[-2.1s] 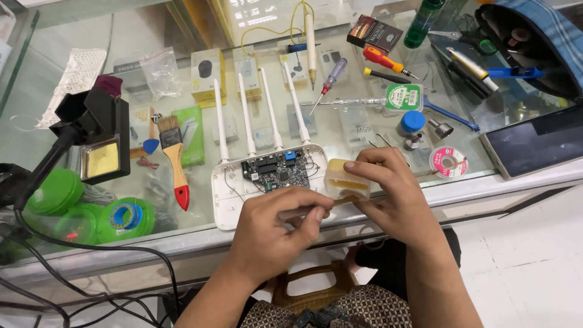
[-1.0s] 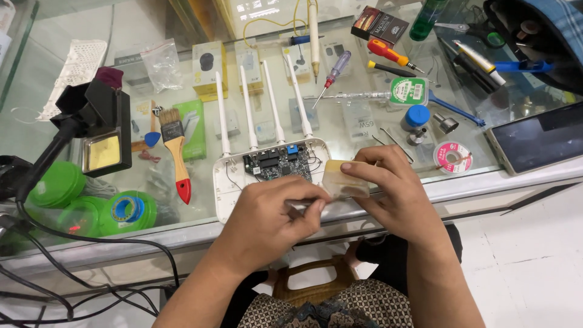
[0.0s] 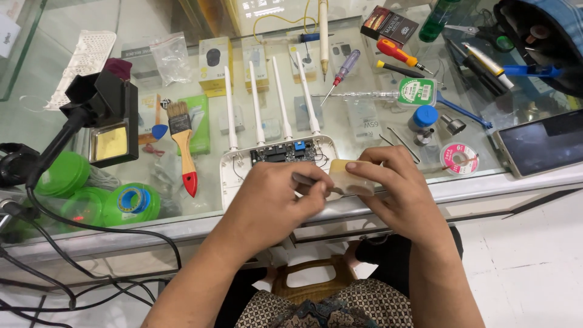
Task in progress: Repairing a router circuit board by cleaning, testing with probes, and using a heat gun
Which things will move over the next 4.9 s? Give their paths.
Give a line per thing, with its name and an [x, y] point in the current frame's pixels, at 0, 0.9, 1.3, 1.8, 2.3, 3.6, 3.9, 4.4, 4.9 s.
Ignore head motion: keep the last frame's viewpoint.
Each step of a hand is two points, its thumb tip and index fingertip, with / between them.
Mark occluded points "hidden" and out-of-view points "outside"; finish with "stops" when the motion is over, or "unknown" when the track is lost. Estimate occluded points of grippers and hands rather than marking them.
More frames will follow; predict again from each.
small clear tub of yellow flux: [352, 178] [360, 158] [359, 150] stops
thin metal spatula: [310, 182] [241, 188] [301, 164] [301, 165] [304, 169] [270, 170] [268, 169] [353, 169] [326, 177]
open white router with circuit board: [277, 162] [277, 162] [277, 162] [277, 162] [277, 162] [286, 175] stops
left hand: [322, 188]/[331, 190] [258, 180]/[267, 178] [303, 170]/[302, 161] [304, 182]/[303, 174] [306, 188]/[306, 185] [272, 164]/[279, 160] [269, 164]/[276, 159] [343, 196]/[347, 178] [317, 188]/[323, 170]
right hand: [354, 188]/[350, 164] [361, 180]/[384, 141] [365, 182]/[391, 132] [332, 196]/[370, 138] [332, 197]/[371, 138] [333, 193]/[367, 139] [334, 194]/[370, 138] [357, 182]/[378, 132] [357, 176]/[386, 128]

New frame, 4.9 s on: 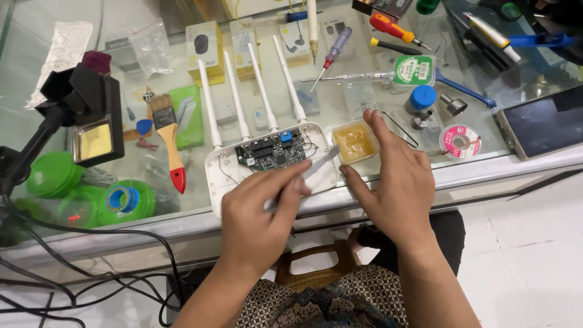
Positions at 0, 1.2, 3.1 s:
thin metal spatula: [310, 171] [287, 256] hidden
left hand: [300, 183]/[307, 163] [268, 275]/[276, 262] outside
right hand: [348, 167]/[376, 114] [357, 220]/[347, 204] unknown

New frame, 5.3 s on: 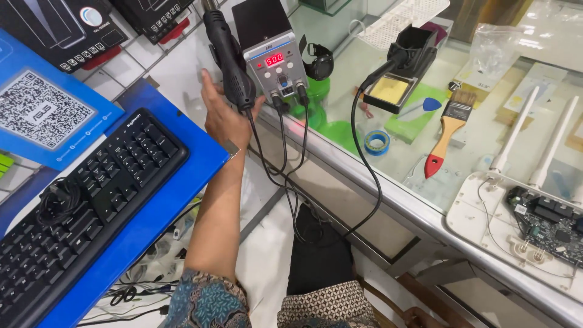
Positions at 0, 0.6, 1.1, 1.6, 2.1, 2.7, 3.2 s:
black heat gun: [228, 59] [229, 56] [236, 52] [291, 128] [372, 225] outside outside
left hand: [258, 95]/[202, 74] [232, 78]/[233, 50] [246, 78]/[241, 59] [307, 151]/[292, 153] [351, 255]/[367, 254] outside [475, 243]/[483, 220]

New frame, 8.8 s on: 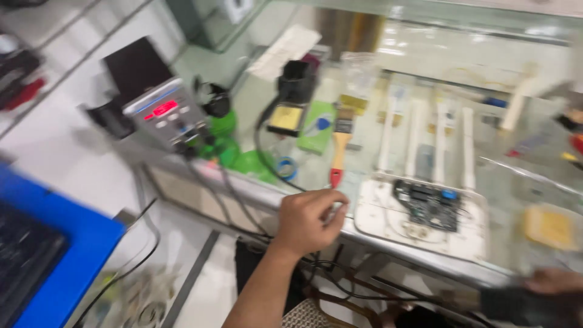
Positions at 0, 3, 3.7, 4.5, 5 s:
black heat gun: hidden [376, 117] [381, 109] [379, 97] [380, 104]
left hand: [345, 207]/[347, 204] [387, 92]/[387, 112] [383, 76]/[406, 104] [400, 97]/[406, 90] [401, 98]/[411, 103]

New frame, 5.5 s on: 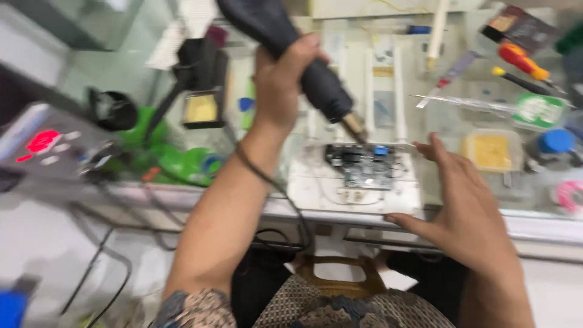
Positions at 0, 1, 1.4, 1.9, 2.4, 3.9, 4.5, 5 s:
black heat gun: [299, 59] [387, 60] [397, 76] [405, 81] stops
left hand: [312, 41]/[312, 46] [445, 82]/[412, 98] [446, 106]/[416, 109] [444, 111]/[411, 115] [446, 110]/[413, 112] [442, 106]/[405, 112] stops

